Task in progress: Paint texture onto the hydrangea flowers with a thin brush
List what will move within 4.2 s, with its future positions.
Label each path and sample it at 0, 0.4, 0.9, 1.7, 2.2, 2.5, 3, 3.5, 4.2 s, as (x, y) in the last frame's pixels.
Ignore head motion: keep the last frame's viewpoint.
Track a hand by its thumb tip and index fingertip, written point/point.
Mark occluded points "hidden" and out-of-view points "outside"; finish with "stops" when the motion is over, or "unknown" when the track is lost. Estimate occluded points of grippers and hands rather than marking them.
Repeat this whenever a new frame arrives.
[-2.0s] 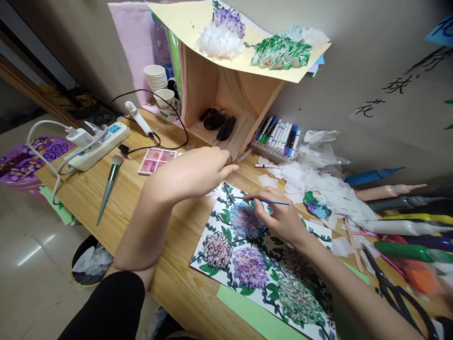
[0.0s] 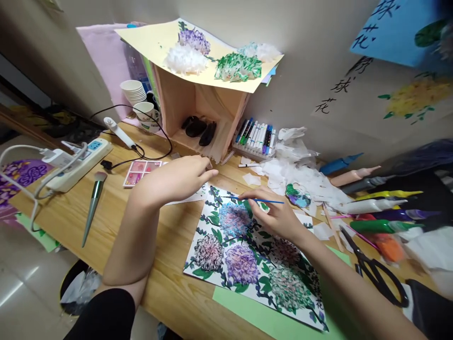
thin blue paintbrush: (255, 199) (244, 201) stops
right hand: (251, 202)/(240, 200) (241, 204)/(230, 201) (242, 204)/(231, 201) (245, 200)/(234, 200) (245, 202)/(235, 201) (246, 201)/(235, 200) (244, 202)/(235, 201) (242, 203)/(232, 204) (243, 204)/(233, 204)

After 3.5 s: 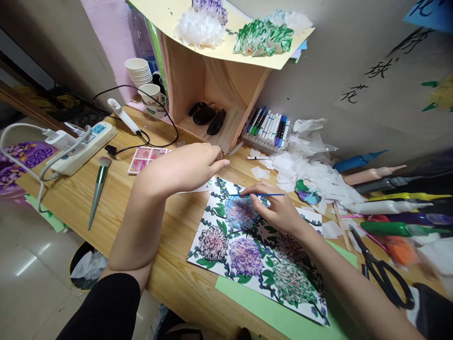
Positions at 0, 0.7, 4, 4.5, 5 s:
thin blue paintbrush: (256, 195) (257, 195) hidden (397, 267) (271, 210)
left hand: (229, 162)/(214, 171) (229, 163)/(213, 170) (221, 196)/(216, 193) (219, 194)/(217, 192) (214, 201)/(218, 192)

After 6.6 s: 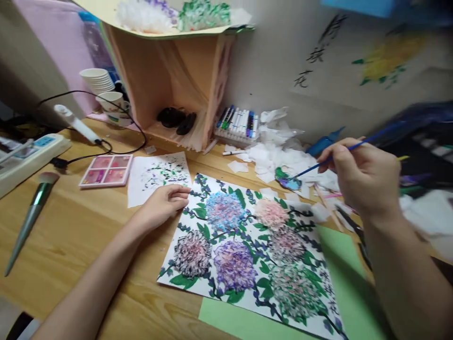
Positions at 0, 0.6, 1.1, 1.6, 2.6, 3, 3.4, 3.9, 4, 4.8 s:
thin blue paintbrush: hidden (324, 159) (314, 159) (235, 172) (230, 174) (231, 174) (224, 176) (228, 174) (227, 175) (371, 180)

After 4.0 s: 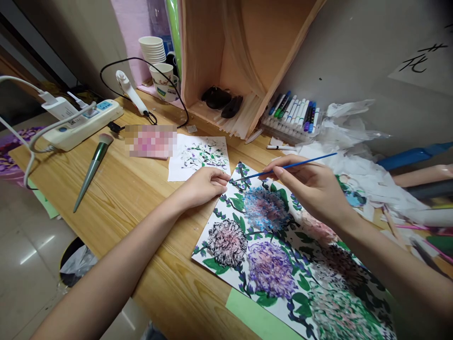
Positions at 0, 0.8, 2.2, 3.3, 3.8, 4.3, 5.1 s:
thin blue paintbrush: (286, 167) outside outside outside outside outside outside
left hand: (227, 190)/(233, 183) (235, 190)/(230, 180) (235, 185)/(228, 175) (233, 186)/(227, 174) unknown
right hand: (274, 171)/(266, 172) outside (434, 298)/(414, 294) (405, 298)/(392, 300) (403, 297)/(395, 300) (409, 292)/(397, 297) (411, 308)/(404, 314)

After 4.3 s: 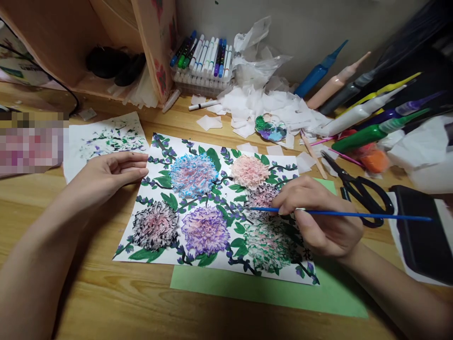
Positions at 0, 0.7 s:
thin blue paintbrush: (338, 214) (349, 234)
right hand: (292, 206)/(282, 216) (295, 219)/(285, 229)

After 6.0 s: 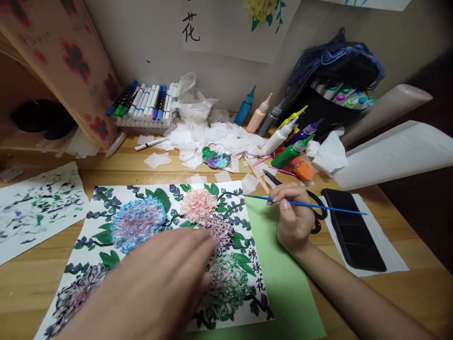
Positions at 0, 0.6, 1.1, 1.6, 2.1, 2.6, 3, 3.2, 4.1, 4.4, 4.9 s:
thin blue paintbrush: (303, 204) (301, 201) (300, 201) (299, 195) (297, 196) (301, 193) (300, 194) (302, 194) (302, 196) (306, 197) (296, 205)
right hand: (282, 199)/(276, 204) (277, 197)/(272, 202) (278, 197)/(272, 201) (279, 191)/(272, 197) (279, 193)/(272, 198) (283, 188)/(273, 194) (283, 189)/(274, 196) (284, 190)/(275, 197) (283, 193)/(275, 202) (286, 194)/(277, 203) (273, 203)/(266, 210)

